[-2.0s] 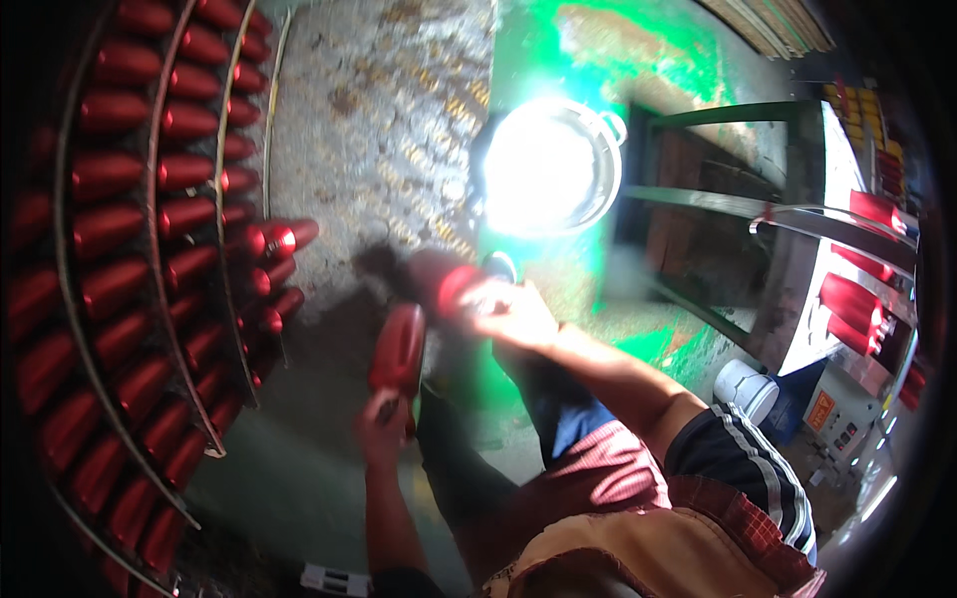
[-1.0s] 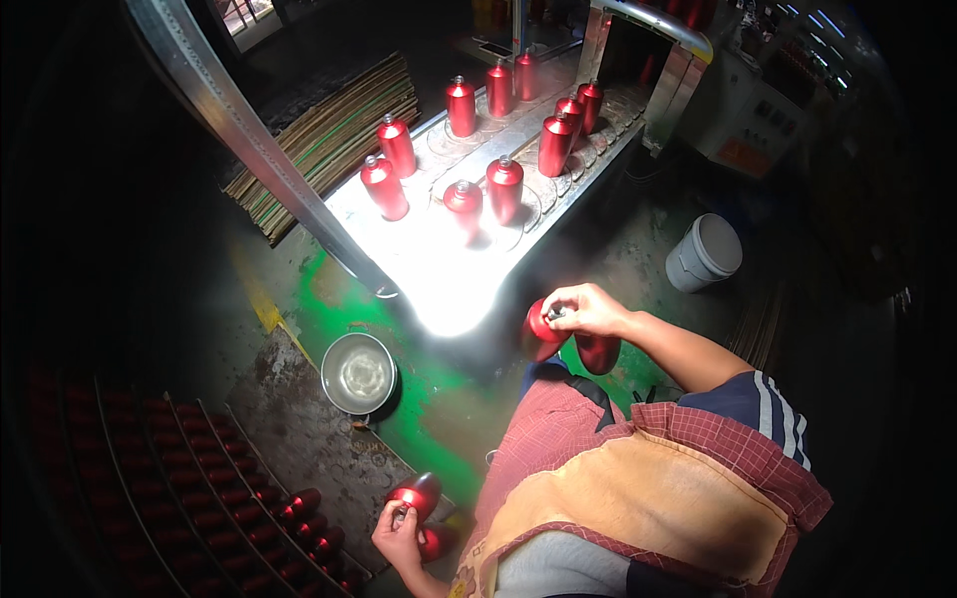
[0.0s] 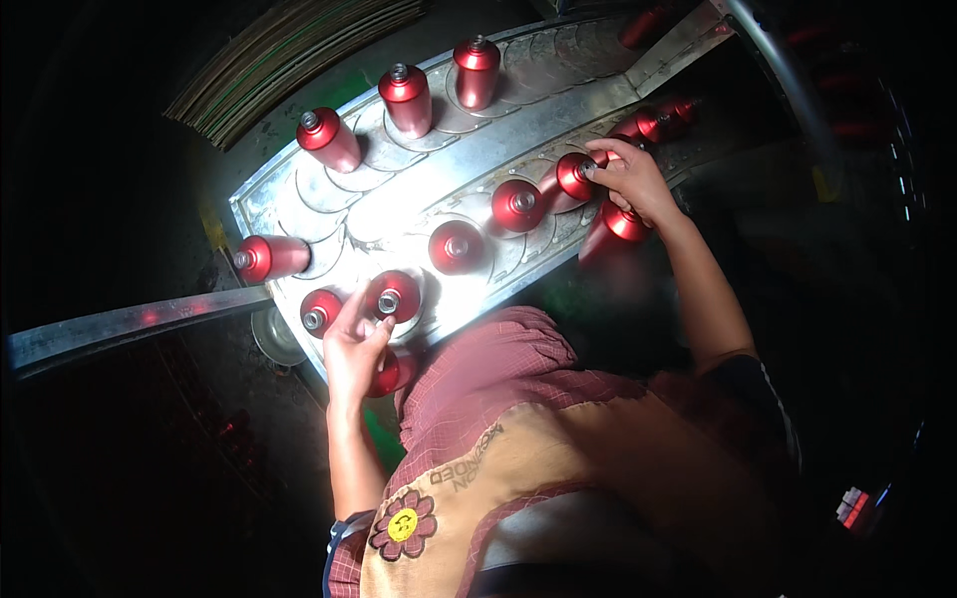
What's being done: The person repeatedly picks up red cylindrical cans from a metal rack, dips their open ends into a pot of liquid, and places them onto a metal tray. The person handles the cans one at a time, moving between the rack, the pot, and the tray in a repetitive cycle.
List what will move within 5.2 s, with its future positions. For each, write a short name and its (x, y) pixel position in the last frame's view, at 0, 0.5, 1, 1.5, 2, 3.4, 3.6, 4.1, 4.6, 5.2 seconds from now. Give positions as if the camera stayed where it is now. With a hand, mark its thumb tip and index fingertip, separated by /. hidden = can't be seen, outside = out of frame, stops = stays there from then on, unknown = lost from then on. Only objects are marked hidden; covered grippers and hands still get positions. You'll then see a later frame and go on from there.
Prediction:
red metal can: (393, 296) (504, 178) (504, 178) (504, 178) (504, 178) hidden hidden hidden hidden hidden
red metal can: (389, 374) (309, 315) (453, 74) (453, 74) (453, 74) hidden hidden hidden hidden hidden
red metal can: (574, 176) (651, 133) (651, 133) (651, 133) (651, 133) hidden hidden hidden hidden hidden
red metal can: (618, 227) (578, 50) (541, 45) (541, 45) (541, 45) hidden hidden hidden hidden hidden
red metal can: hidden hidden hidden hidden hidden (263, 409) (263, 409) (263, 409) (258, 412) (267, 391)
red metal can: hidden hidden hidden hidden hidden (273, 426) (273, 426) (273, 426) (274, 427) (290, 408)
red metal can: hidden hidden hidden hidden hidden (244, 400) (244, 400) (244, 400) (239, 400) (258, 369)
left hand: (385, 326)/(367, 290) (200, 261)/(202, 237) (424, 4)/outside (399, 34)/(399, 18) (262, 406)/(263, 394) (303, 510)/(302, 507) (292, 495)/(293, 492) (255, 430)/(252, 429) (249, 420)/(244, 419) (264, 397)/(260, 395)
right hand: (592, 167)/(588, 147) outside (554, 11)/outside (648, 163)/(655, 138) (561, 316)/(562, 294) (290, 454)/(287, 449) (262, 441)/(257, 435) (241, 409)/(233, 405) (237, 409)/(232, 403) (259, 376)/(256, 370)

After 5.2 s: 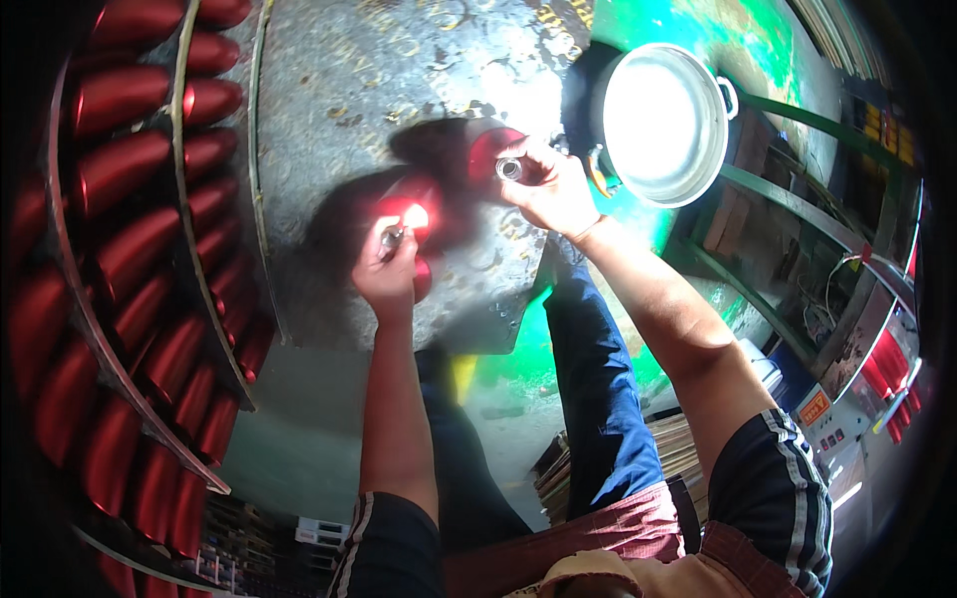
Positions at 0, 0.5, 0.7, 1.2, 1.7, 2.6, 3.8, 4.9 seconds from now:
red metal can: (407, 212) (436, 184) stops
red metal can: (416, 275) (416, 248) (395, 236) (381, 234) (560, 329) hidden hidden (880, 428)
red metal can: (496, 157) (542, 145) stops
red metal can: hidden hidden (546, 196) (548, 197) (702, 298) (838, 490) (884, 362) (873, 406)
left hand: (408, 234)/(398, 221) (424, 218)/(408, 196) (407, 243)/(398, 225) (414, 246)/(404, 226) (534, 267)/(545, 235) (819, 492)/(827, 439) unknown
right hand: (498, 183)/(496, 158) (531, 206)/(528, 184) (528, 221)/(525, 205) (529, 227)/(526, 199) (710, 271)/(698, 250) (859, 465)/(868, 451) (876, 357)/(885, 354) (822, 425)/(830, 422)

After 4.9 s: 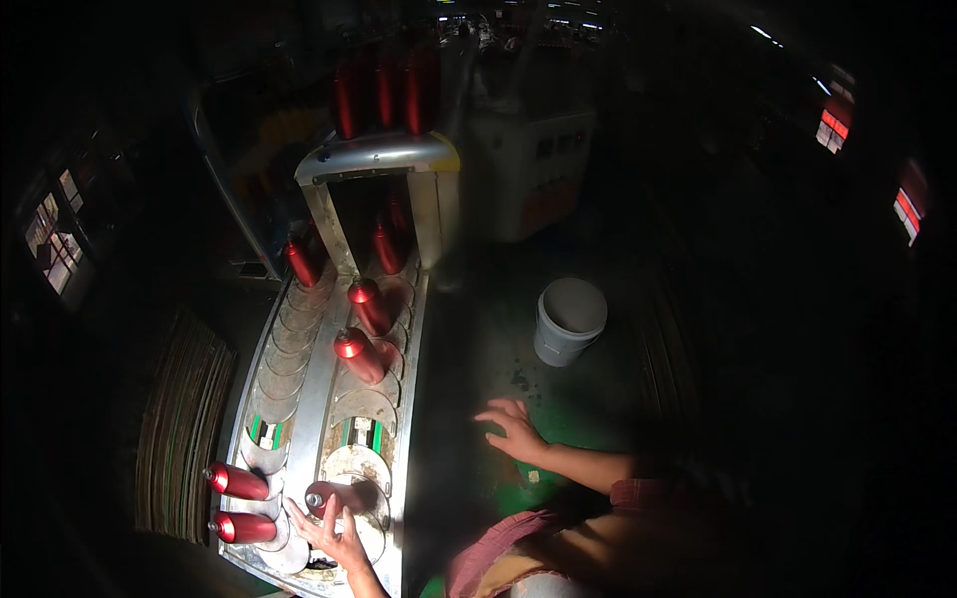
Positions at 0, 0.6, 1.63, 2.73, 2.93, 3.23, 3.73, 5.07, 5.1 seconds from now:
red metal can: outside outside outside outside outside outside (355, 565) hidden hidden
left hand: (344, 515)/(333, 501) outside outside outside outside outside outside outside outside
right hand: (489, 438)/(477, 420) outside outside outside outside outside (350, 546)/(330, 524) outside outside

